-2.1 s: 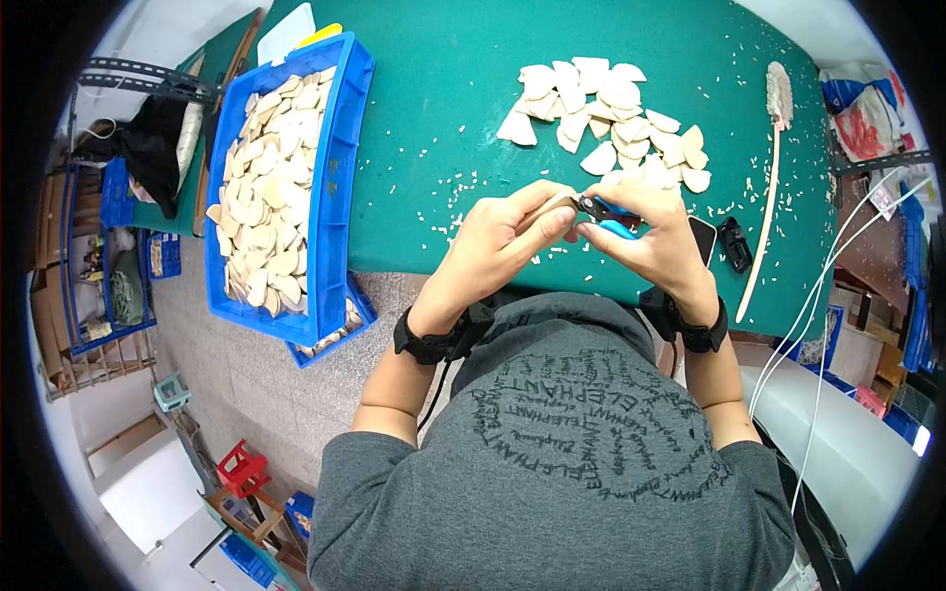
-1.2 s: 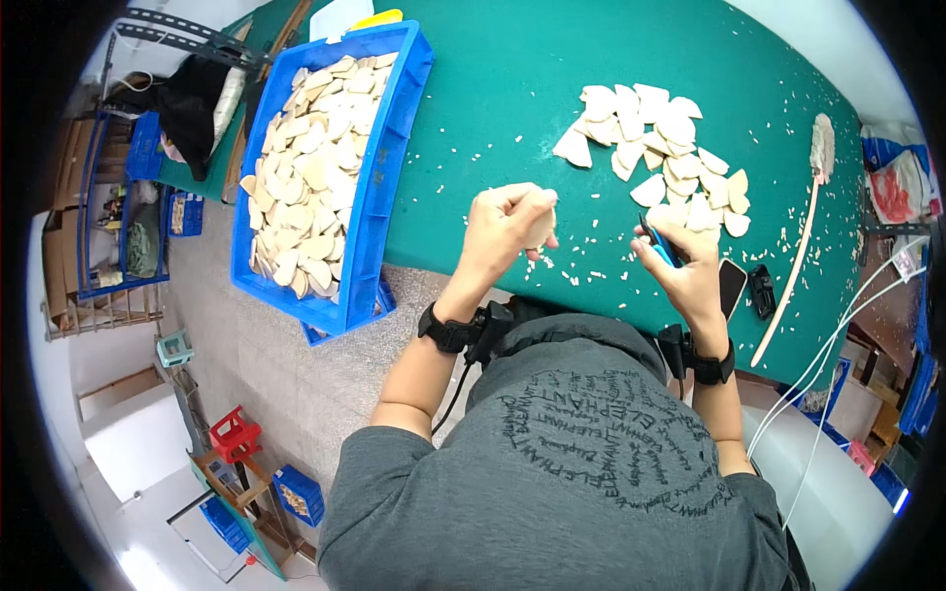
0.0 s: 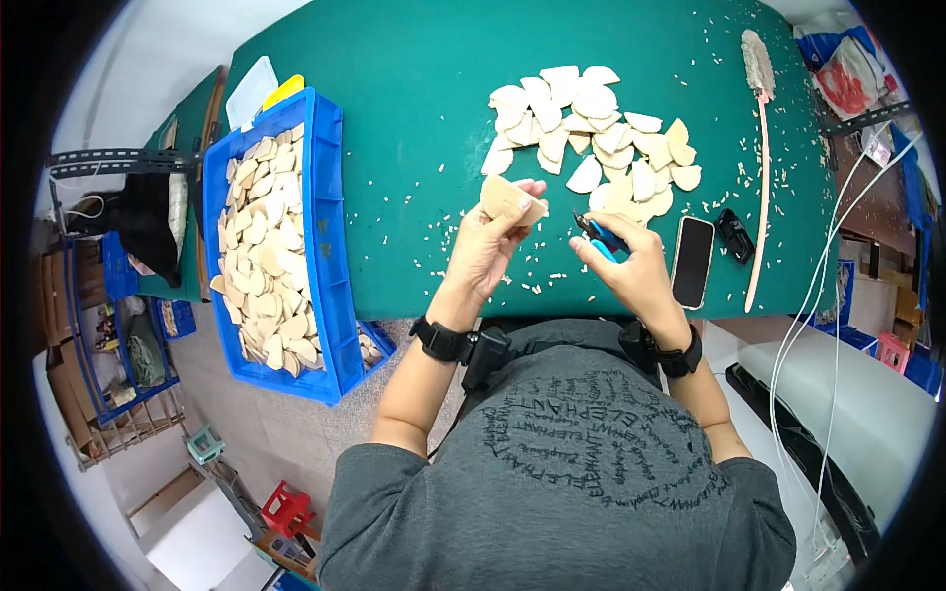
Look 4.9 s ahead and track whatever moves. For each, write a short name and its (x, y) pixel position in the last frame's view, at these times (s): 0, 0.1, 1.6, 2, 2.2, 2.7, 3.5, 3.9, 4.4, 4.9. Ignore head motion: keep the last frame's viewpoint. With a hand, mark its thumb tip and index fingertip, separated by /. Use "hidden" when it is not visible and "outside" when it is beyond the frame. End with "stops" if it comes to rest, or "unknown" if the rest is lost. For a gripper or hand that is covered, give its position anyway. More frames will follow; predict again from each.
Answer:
blue-handled cutting pliers: (600, 236) (596, 237) (583, 236) (494, 231) (486, 236) (456, 280) (534, 247) (570, 217) (560, 255) (611, 278)
half-round wooden piece: (511, 201) (513, 212) (505, 237) (486, 254) (463, 254) (424, 257) (469, 241) (467, 253) (285, 159) hidden
left hand: (525, 199)/(521, 184) (528, 208)/(521, 192) (478, 237)/(481, 219) (448, 254)/(461, 232) (427, 263)/(427, 245) (390, 284)/(372, 264) (459, 251)/(430, 241) (438, 247)/(448, 222) (283, 148)/(268, 150) (523, 119)/(507, 98)
right hand: (575, 247)/(587, 223) (571, 246)/(583, 222) (549, 248)/(554, 222) (467, 252)/(469, 240) (455, 259)/(460, 239) (437, 295)/(434, 254) (502, 264)/(514, 228) (536, 235)/(544, 214) (526, 260)/(538, 243) (582, 275)/(595, 263)

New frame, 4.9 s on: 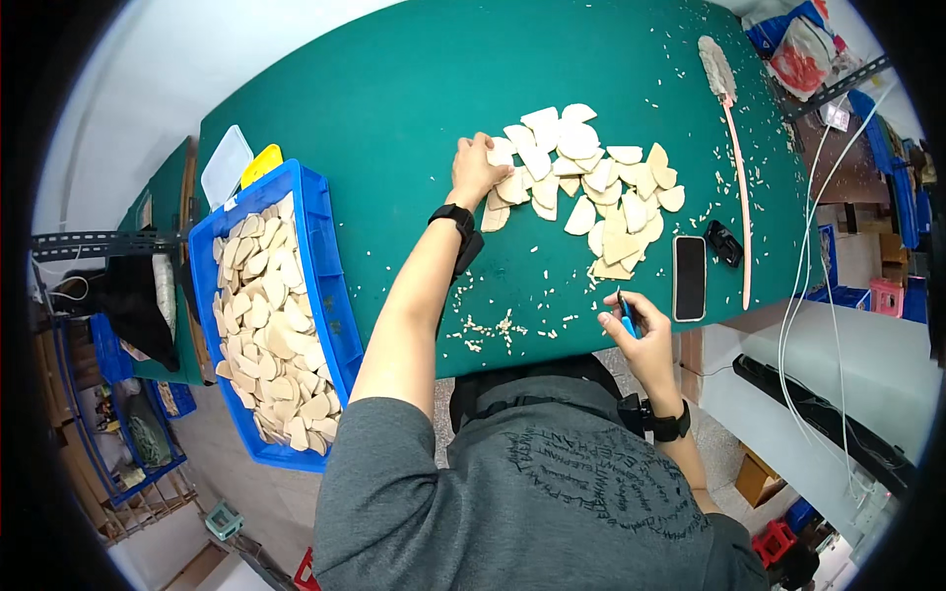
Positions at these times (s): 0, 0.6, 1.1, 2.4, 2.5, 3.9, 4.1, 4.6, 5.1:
blue-handled cutting pliers: (627, 316) (551, 289) (535, 301) (551, 277) (555, 278) (533, 289) (536, 292) (535, 295) (557, 266)
half-round wooden piece: (500, 152) (473, 304) (451, 338) (289, 291) (266, 284) hidden hidden hidden hidden
half-round wooden piece: hidden (474, 181) (474, 181) (474, 181) (474, 181) (462, 314) (463, 318) (464, 315) (400, 321)
left hand: (509, 169)/(491, 149) (483, 288)/(476, 260) (478, 308)/(461, 278) (332, 276)/(310, 261) (292, 270)/(269, 261) (488, 296)/(499, 274) (490, 301)/(497, 278) (488, 302)/(493, 281) (392, 278)/(402, 289)
right hand: (600, 319)/(609, 304) (527, 307)/(531, 287) (508, 320)/(515, 289) (525, 285)/(529, 277) (530, 286)/(534, 279) (518, 307)/(511, 269) (520, 310)/(511, 274) (520, 312)/(509, 281) (531, 277)/(532, 259)

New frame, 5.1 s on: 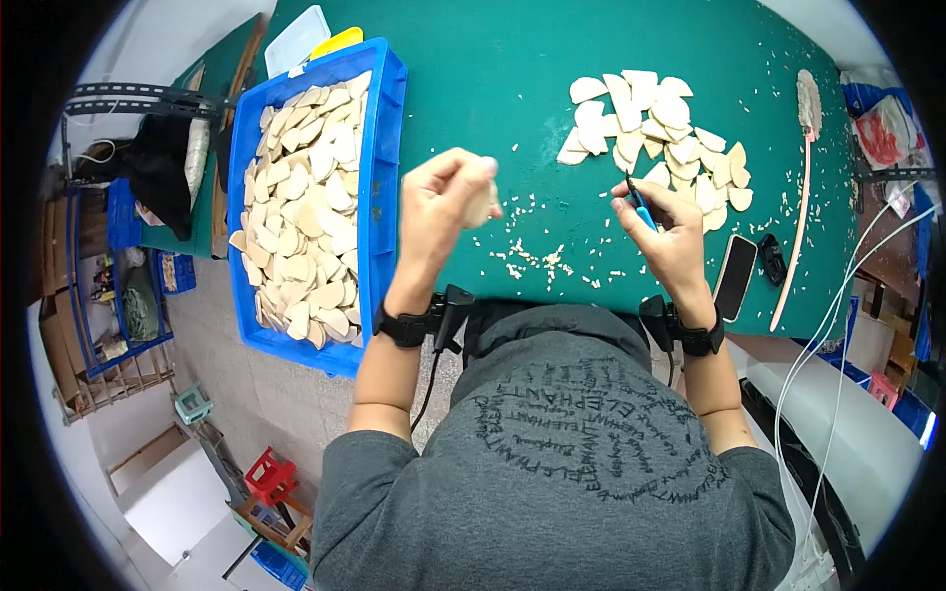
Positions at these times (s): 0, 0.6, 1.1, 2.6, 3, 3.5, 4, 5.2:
blue-handled cutting pliers: (641, 205) (662, 244) (666, 225) (619, 230) (643, 214) (671, 251) (655, 223) (623, 238)
half-round wooden piece: (576, 140) (576, 140) (604, 176) (549, 208) (413, 161) hidden hidden hidden
half-round wooden piece: (591, 136) (591, 136) (591, 136) (591, 136) (591, 136) (588, 131) (591, 180) (561, 227)
left hand: (478, 160)/(482, 177) (537, 104)/(516, 82) (614, 172)/(610, 157) (580, 217)/(579, 186) (399, 151)/(397, 131) (580, 141)/(572, 117) (586, 158)/(613, 175) (586, 220)/(584, 201)
right hand: (615, 207)/(618, 191) (638, 243)/(649, 227) (642, 222)/(652, 204) (597, 237)/(596, 210) (617, 216)/(616, 206) (649, 244)/(653, 231) (631, 225)/(637, 206) (600, 244)/(608, 215)

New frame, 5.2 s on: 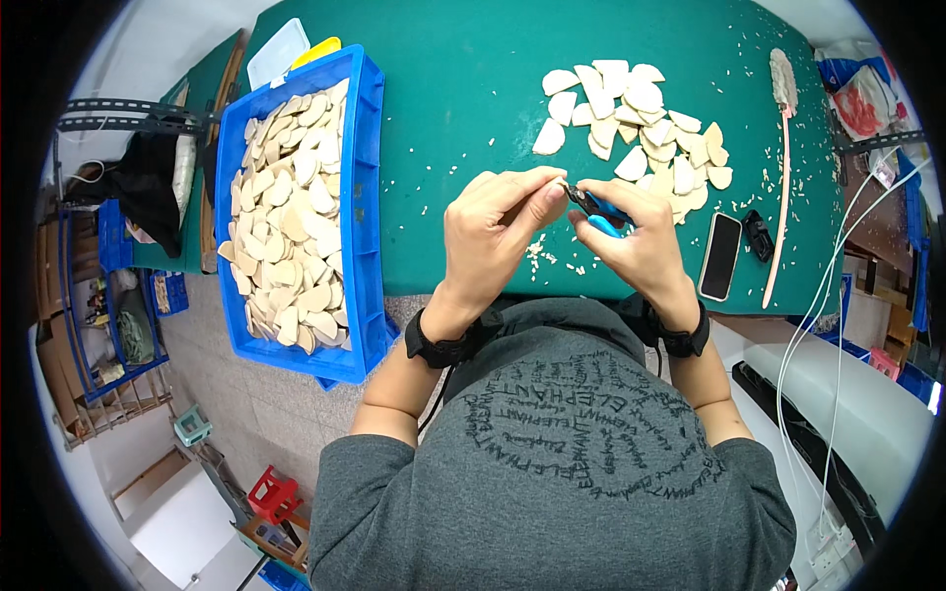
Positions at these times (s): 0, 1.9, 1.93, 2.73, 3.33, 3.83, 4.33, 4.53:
blue-handled cutting pliers: (599, 211) (689, 240) (688, 240) (629, 208) (612, 204) (638, 193) (711, 203) (724, 182)
half-round wooden piece: (548, 137) (607, 191) (611, 188) (568, 184) (551, 180) (318, 145) hidden hidden
left hand: (558, 193)/(556, 175) (610, 197)/(608, 174) (615, 194)/(610, 173) (566, 190)/(555, 170) (553, 187)/(539, 169) (303, 154)/(288, 146) (612, 115)/(597, 78) (668, 152)/(671, 107)
right hand: (577, 219)/(582, 190) (666, 231)/(668, 218) (669, 235)/(671, 222) (604, 210)/(614, 183) (591, 207)/(592, 188) (614, 191)/(614, 180) (695, 198)/(708, 186) (715, 178)/(736, 164)

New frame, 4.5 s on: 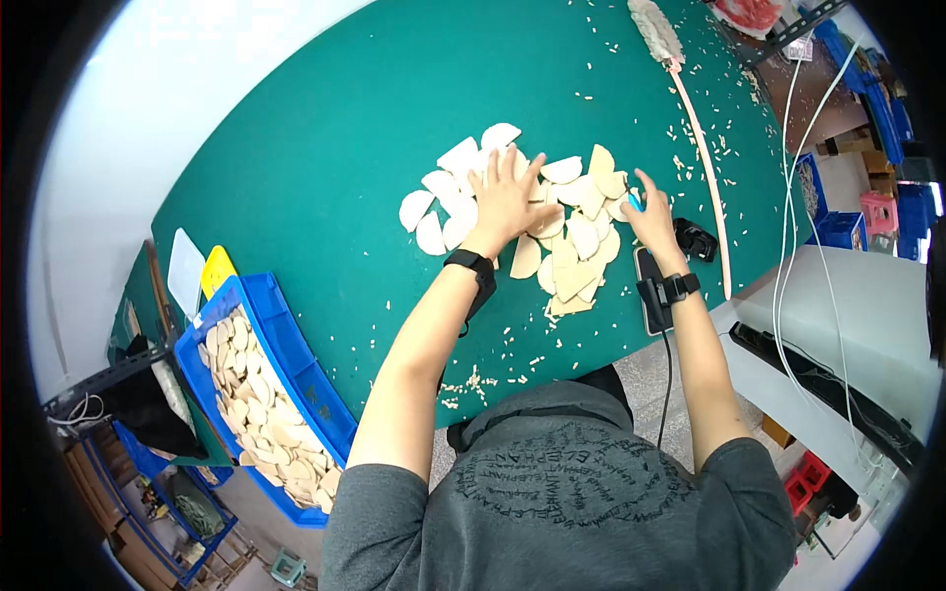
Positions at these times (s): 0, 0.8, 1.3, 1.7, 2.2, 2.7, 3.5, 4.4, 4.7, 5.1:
blue-handled cutting pliers: (634, 199) (519, 257) (537, 301) (552, 316) (531, 387) (484, 411) (492, 399) (535, 386) (509, 403) (496, 418)
half-round wooden piece: hidden hidden (517, 291) (479, 339) (483, 415) (433, 437) hidden hidden hidden hidden
half-round wooden piece: hidden hidden hidden hidden hidden hidden (448, 414) (447, 402) (424, 461) (420, 483)
pile of half-round wooden pieces: (535, 207) (457, 267) (431, 267) stops
left hand: (559, 210)/(541, 157) (466, 313)/(451, 275) (526, 330)/(520, 299) (470, 332)/(486, 318) (487, 412)/(487, 386) (443, 437)/(441, 410) (276, 449)/(303, 460) (461, 374)/(474, 363) (449, 424)/(456, 396) (440, 441)/(435, 412)
right hand: (621, 203)/(639, 170) (512, 272)/(516, 228) (529, 313)/(536, 279) (535, 332)/(526, 312) (521, 405)/(504, 383) (476, 424)/(462, 406) (475, 408)/(470, 396) (517, 398)/(515, 380) (490, 419)/(483, 395) (477, 436)/(470, 407)

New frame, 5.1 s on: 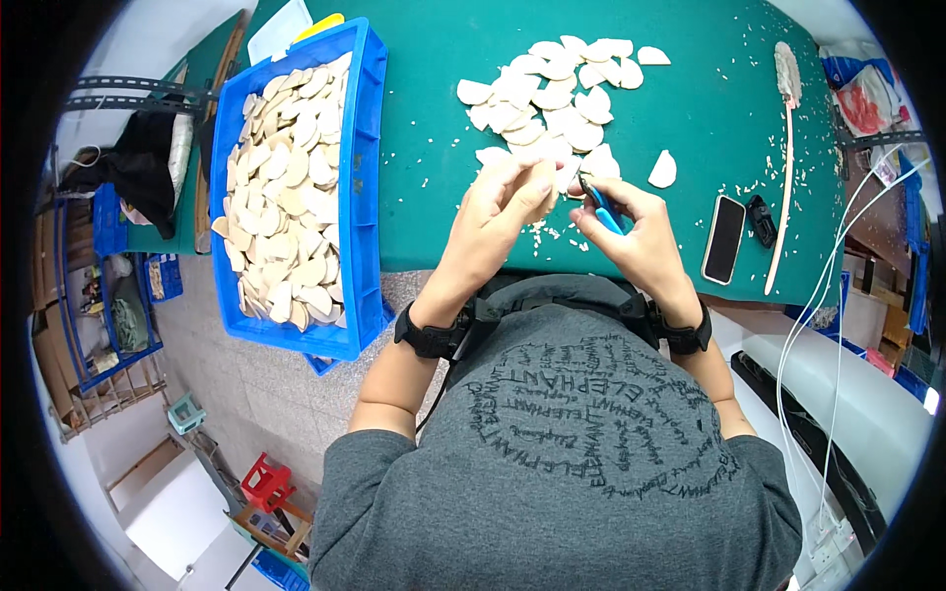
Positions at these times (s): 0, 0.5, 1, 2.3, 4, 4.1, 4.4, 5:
blue-handled cutting pliers: (603, 208) (599, 202) (595, 201) (611, 208) (595, 189) (594, 188) (589, 187) (585, 197)
left hand: (549, 186)/(552, 164) (560, 193)/(553, 161) (556, 194)/(550, 178) (555, 186)/(546, 157) (506, 167)/(491, 152) (506, 168)/(491, 152) (501, 165)/(489, 150) (544, 185)/(538, 162)
right hand: (573, 219)/(577, 190) (577, 213)/(582, 179) (575, 206)/(573, 183) (592, 215)/(591, 191) (569, 195)/(574, 166) (569, 195)/(574, 165) (566, 195)/(566, 166) (566, 207)/(566, 176)

